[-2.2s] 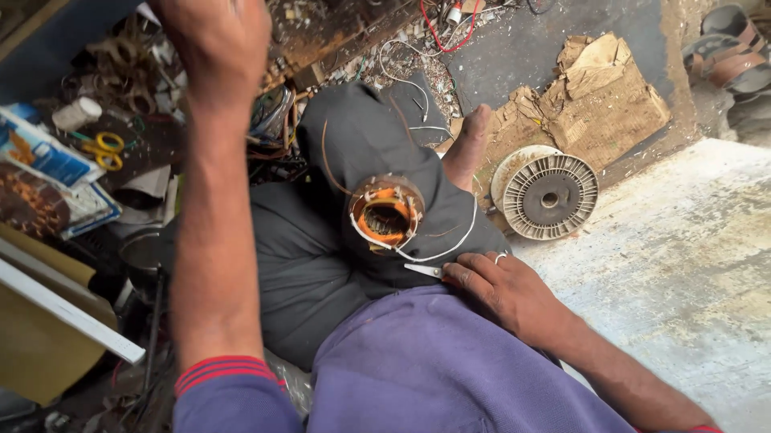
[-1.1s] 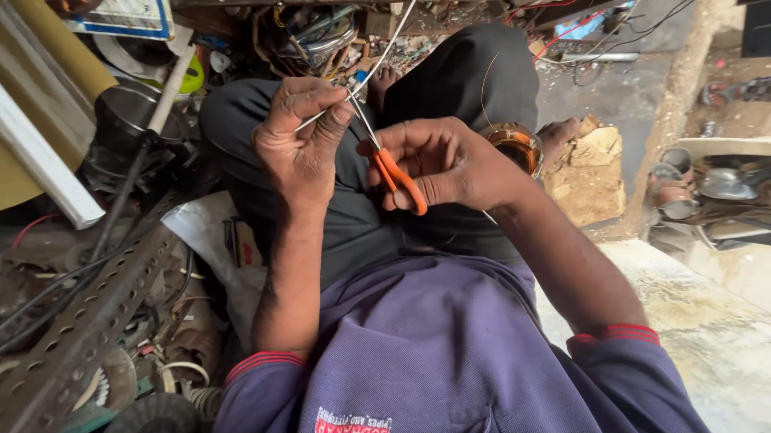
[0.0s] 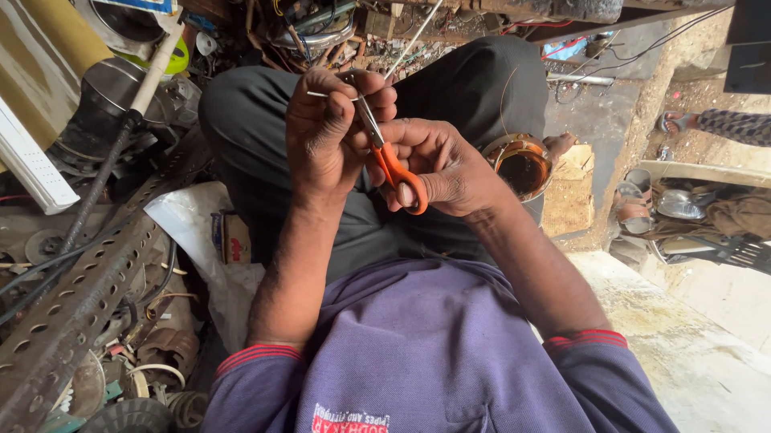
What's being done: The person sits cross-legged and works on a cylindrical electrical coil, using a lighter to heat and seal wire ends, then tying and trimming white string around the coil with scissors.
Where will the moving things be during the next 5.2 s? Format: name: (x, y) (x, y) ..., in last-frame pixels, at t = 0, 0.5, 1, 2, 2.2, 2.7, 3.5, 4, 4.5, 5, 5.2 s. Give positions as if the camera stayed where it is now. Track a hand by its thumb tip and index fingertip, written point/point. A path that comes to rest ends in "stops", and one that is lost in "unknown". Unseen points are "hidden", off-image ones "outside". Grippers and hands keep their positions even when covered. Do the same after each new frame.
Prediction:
orange-handled scissors: (385, 154) (402, 169) (412, 121) (423, 107) (441, 180) (489, 257) hidden hidden (603, 268) stops
long white insulating sleeve: (412, 42) (387, 27) (419, 35) outside outside outside (669, 31) (669, 31) hidden hidden hidden
short white sleeve piece: (318, 94) (301, 78) (313, 68) hidden hidden hidden hidden hidden hidden hidden hidden
left hand: (340, 104)/(346, 94) (321, 87)/(324, 77) (340, 78)/(339, 61) (371, 63)/(379, 50) (355, 73)/(355, 61) (506, 32)/(506, 23) (545, 257)/(654, 260) (502, 260)/(593, 271) (538, 197)/(543, 183) (588, 285)/(611, 266) (592, 278)/(622, 244)
right hand: (406, 199)/(363, 143) (416, 209)/(384, 152) (420, 162)/(396, 116) (421, 154)/(391, 104) (440, 240)/(411, 183) (489, 284)/(499, 275) (544, 264)/(559, 233) (524, 266)/(530, 255) (615, 232)/(620, 220) (538, 255)/(551, 230) (532, 257)/(535, 242)

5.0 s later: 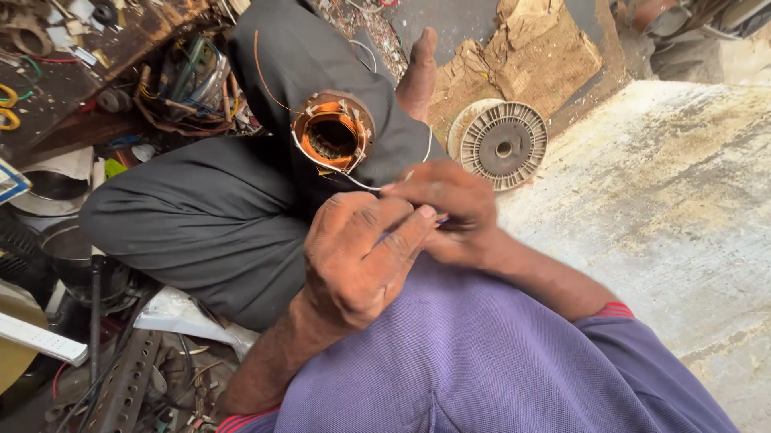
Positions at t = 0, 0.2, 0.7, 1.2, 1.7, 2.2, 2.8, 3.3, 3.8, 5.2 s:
short white sleeve piece: hidden hidden hidden hidden hidden hidden (452, 146) (429, 167) (427, 171) (432, 153)
left hand: (435, 235)/(430, 210) (424, 231)/(408, 190) (404, 204)/(397, 190) (397, 199)/(390, 190) (391, 194)/(385, 188) (392, 194)/(386, 187) (399, 194)/(398, 185) (407, 188)/(397, 189) (411, 193)/(403, 192) (413, 193)/(402, 197)
right hand: (402, 218)/(394, 189) (396, 224)/(391, 208) (428, 197)/(424, 192) (415, 198)/(424, 177) (436, 183)/(435, 176) (467, 145)/(467, 151) (455, 152)/(450, 148) (431, 167)/(434, 154) (426, 183)/(424, 157) (432, 163)/(426, 134)

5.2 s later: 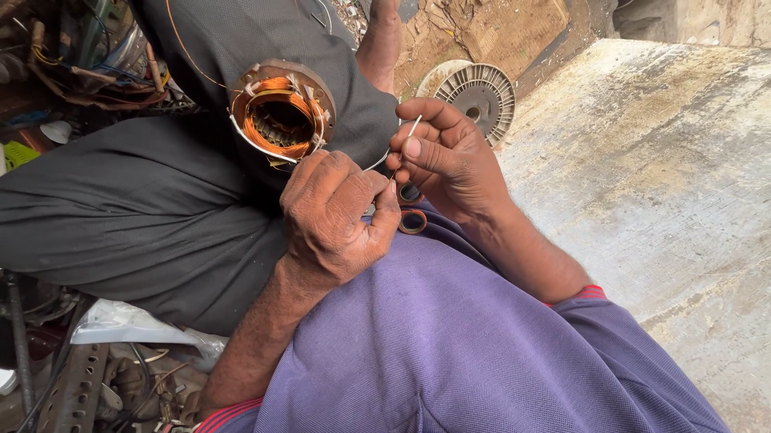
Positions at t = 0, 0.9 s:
short white sleeve piece: (411, 132) (412, 175)
left hand: (392, 180)/(380, 185) (408, 191)/(394, 174)
right hand: (412, 143)/(403, 110) (414, 188)/(412, 174)

